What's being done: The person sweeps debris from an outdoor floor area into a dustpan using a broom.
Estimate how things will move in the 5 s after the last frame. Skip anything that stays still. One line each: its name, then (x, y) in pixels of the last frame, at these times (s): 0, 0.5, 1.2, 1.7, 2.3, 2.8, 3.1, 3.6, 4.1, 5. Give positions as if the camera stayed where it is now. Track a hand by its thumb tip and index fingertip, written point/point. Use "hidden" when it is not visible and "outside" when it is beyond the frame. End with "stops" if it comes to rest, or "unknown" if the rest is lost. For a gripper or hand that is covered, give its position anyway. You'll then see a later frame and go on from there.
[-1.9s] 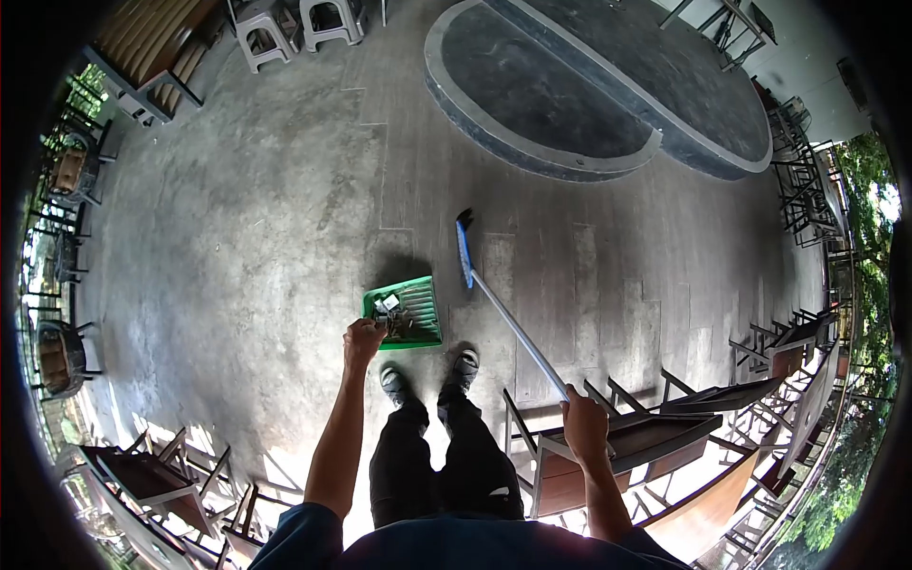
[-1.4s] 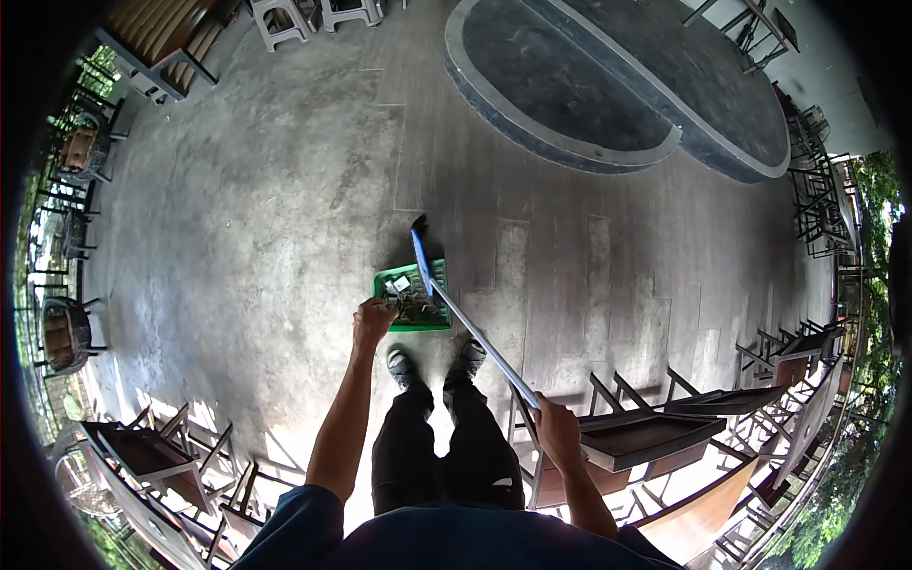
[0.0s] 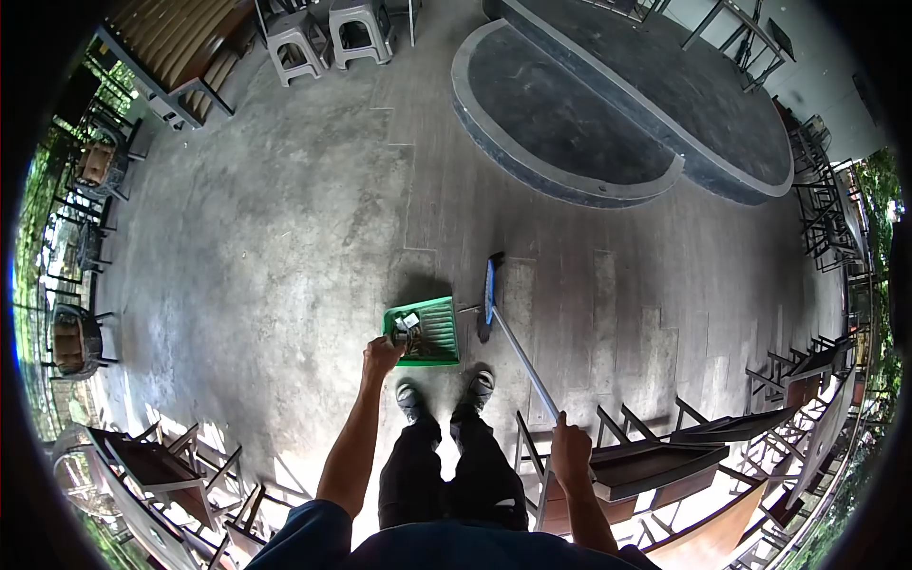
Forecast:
green long-handled dustpan: (420, 332) (432, 329) (467, 311) (503, 232) (537, 125) (610, 69) (629, 36) outside outside outside
blue broom with gray handle: (494, 309) (466, 305) (544, 258) (588, 192) (642, 124) (686, 93) (688, 63) (679, 22) (699, 13) outside
left hand: (404, 348)/(390, 343) (396, 347)/(395, 346) (369, 337)/(366, 331) (389, 278)/(387, 273) (440, 123)/(434, 125) (532, 28)/(523, 35) outside outside outside outside
right hand: (558, 431)/(564, 415) (560, 428)/(563, 414) (615, 409)/(617, 402) (624, 372)/(627, 364) (656, 265)/(653, 270) (706, 185)/(701, 191) (713, 137)/(709, 143) (707, 61)/(707, 73) (721, 41)/(720, 49) (729, 17)/(727, 23)

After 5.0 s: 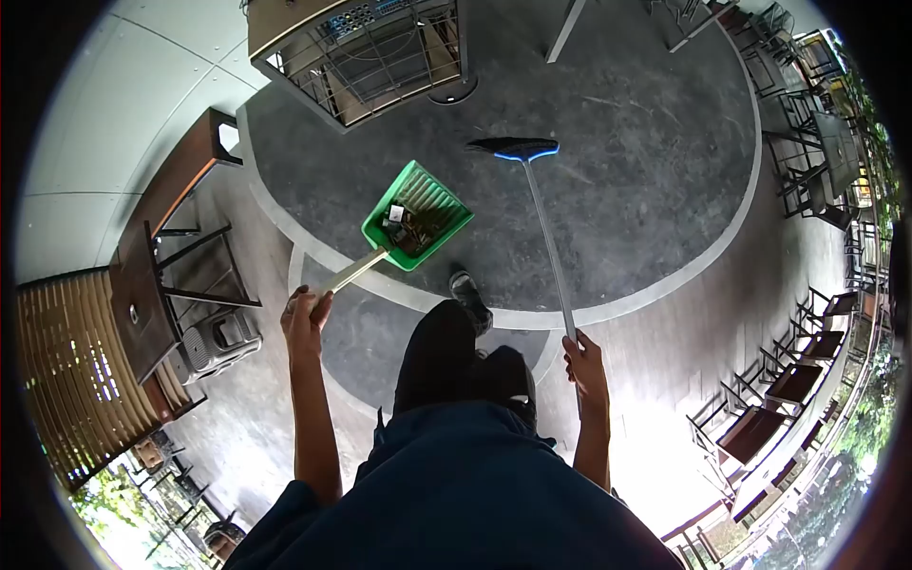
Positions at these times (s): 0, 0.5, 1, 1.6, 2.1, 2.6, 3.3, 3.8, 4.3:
green long-handled dustpan: (413, 219) (446, 139) (469, 67) (491, 13) (509, 13) (509, 24) (485, 37) (532, 61) (576, 75)
blue broom with gray handle: (526, 164) (552, 78) (536, 3) outside outside outside (532, 16) (565, 37) (609, 48)
left hand: (310, 299)/(308, 292) (332, 209)/(329, 207) (388, 118)/(379, 123) (455, 39)/(446, 45) (501, 32)/(492, 40) (491, 48)/(482, 54) (455, 77)/(448, 81) (486, 93)/(474, 101) (529, 98)/(511, 106)
right hand: (565, 345)/(567, 336) (614, 243)/(618, 242) (612, 100)/(611, 103) outside outside (576, 34)/(574, 33) (622, 83)/(618, 78) (644, 117)/(638, 108) (701, 136)/(693, 126)

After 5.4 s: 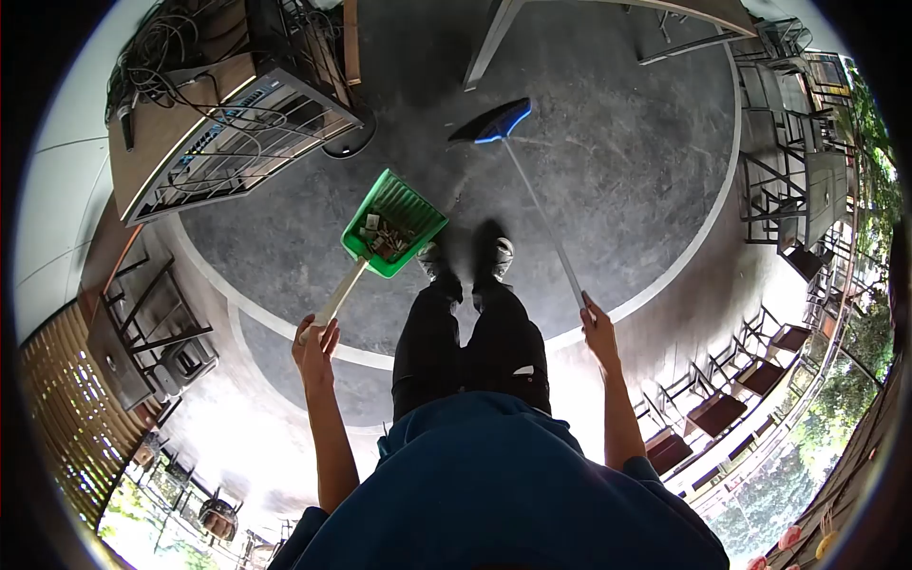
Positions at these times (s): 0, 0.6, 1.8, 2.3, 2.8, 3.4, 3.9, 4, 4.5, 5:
green long-handled dustpan: (390, 225) (436, 223) (407, 227) (410, 211) (445, 200) (453, 210) (440, 225) (437, 226) (419, 237) (381, 249)
blue broom with gray handle: (506, 141) (551, 140) (542, 175) (587, 140) (604, 160) (602, 171) (582, 185) (565, 195) (566, 167) (510, 209)
left hand: (319, 326)/(314, 315) (347, 341)/(338, 331) (332, 297)/(328, 286) (328, 277)/(324, 264) (350, 271)/(343, 260) (352, 276)/(344, 264) (349, 293)/(340, 281) (349, 294)/(340, 282) (333, 301)/(327, 288) (308, 316)/(304, 305)
right hand: (584, 309)/(586, 293) (593, 275)/(593, 264) (572, 314)/(574, 298) (595, 277)/(600, 264) (599, 273)/(600, 263) (622, 305)/(621, 291) (596, 306)/(595, 291) (586, 318)/(587, 301) (591, 291)/(595, 272) (564, 333)/(565, 315)

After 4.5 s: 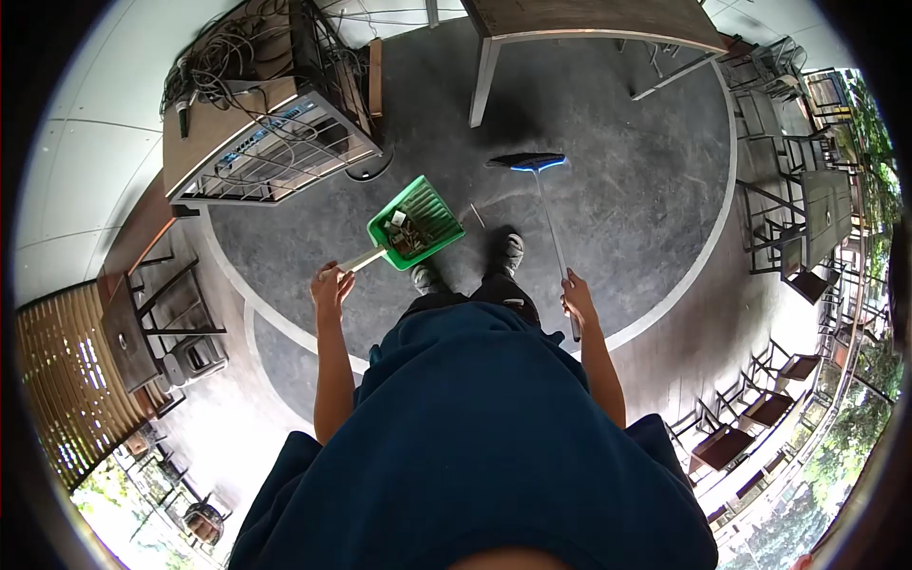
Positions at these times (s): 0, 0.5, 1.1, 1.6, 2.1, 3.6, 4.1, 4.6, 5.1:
green long-handled dustpan: (413, 225) (382, 232) (392, 184) (400, 138) (408, 141) (440, 180) (370, 213) (327, 257) (352, 278)
blue broom with gray handle: (537, 174) (490, 208) (544, 89) (488, 35) (491, 57) (537, 156) (481, 211) (462, 202) (477, 238)
left hand: (339, 268)/(335, 260) (317, 280)/(315, 273) (324, 248)/(321, 241) (341, 208)/(337, 201) (350, 203)/(343, 198) (350, 244)/(345, 236) (301, 278)/(301, 267) (282, 322)/(278, 312) (281, 340)/(276, 330)
right hand: (562, 280)/(567, 266) (536, 315)/(539, 303) (572, 206)/(575, 198) (530, 97)/(529, 97) (518, 87)/(519, 85) (557, 281)/(560, 271) (492, 348)/(497, 338) (493, 321)/(498, 309) (494, 370)/(498, 356)

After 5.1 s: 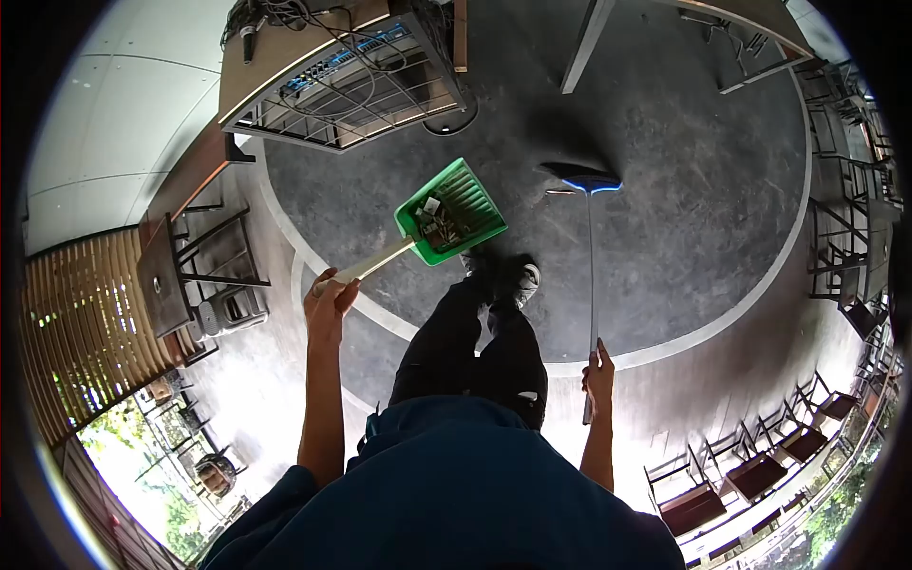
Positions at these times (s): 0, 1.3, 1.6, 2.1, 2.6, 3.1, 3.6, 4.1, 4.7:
green long-handled dustpan: (446, 215) (389, 184) (407, 192) (417, 197) (427, 208) (424, 206) (424, 205) (417, 206) (400, 200)
blue broom with gray handle: (590, 195) (575, 178) (598, 199) (546, 209) (573, 211) (557, 208) (616, 202) (547, 205) (459, 194)
left hand: (341, 282)/(336, 269) (302, 223)/(304, 211) (326, 215)/(327, 205) (357, 218)/(357, 208) (376, 221)/(375, 214) (378, 217)/(378, 211) (381, 218)/(381, 210) (389, 206)/(388, 203) (394, 203)/(392, 200)
right hand: (592, 352)/(596, 337) (534, 316)/(552, 307) (561, 296)/(578, 289) (516, 350)/(532, 338) (552, 322)/(566, 312) (549, 360)/(561, 351) (659, 330)/(668, 325) (590, 315)/(591, 311) (538, 330)/(551, 314)

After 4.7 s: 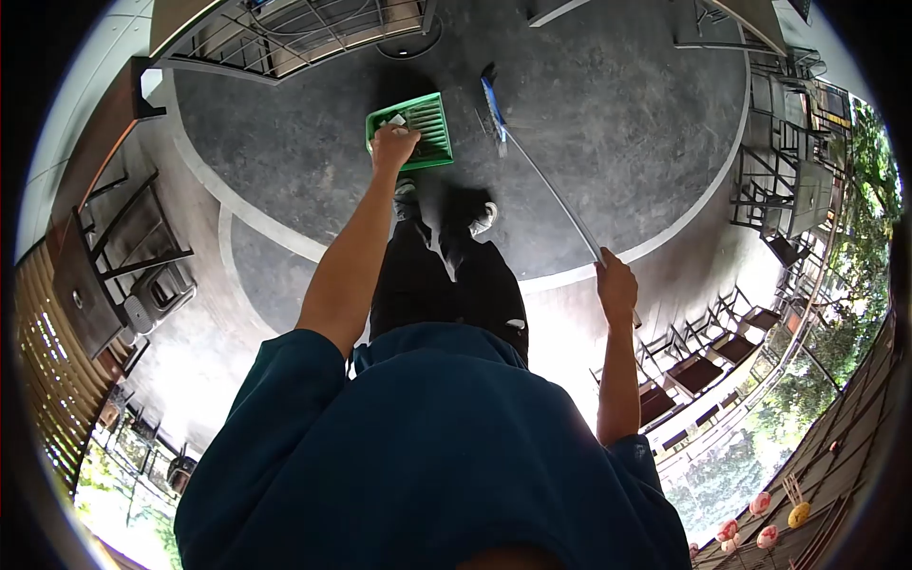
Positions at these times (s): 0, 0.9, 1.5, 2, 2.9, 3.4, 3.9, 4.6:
green long-handled dustpan: (416, 131) (475, 171) (467, 230) (466, 238) (506, 238) (499, 251) (493, 260) (493, 262)
blue broom with gray handle: (504, 130) (607, 152) (534, 207) (551, 190) (579, 210) (588, 181) (549, 238) (541, 220)
left hand: (411, 134)/(403, 131) (440, 200)/(435, 196) (442, 253)/(436, 250) (449, 254)/(439, 250) (472, 274)/(466, 268) stops
right hand: (600, 263)/(605, 248) (654, 232)/(656, 219) (618, 275)/(617, 261) (649, 241)/(648, 231) (669, 255)/(665, 242) (663, 235)/(661, 221) (648, 276)/(641, 263) (639, 260)/(633, 246)

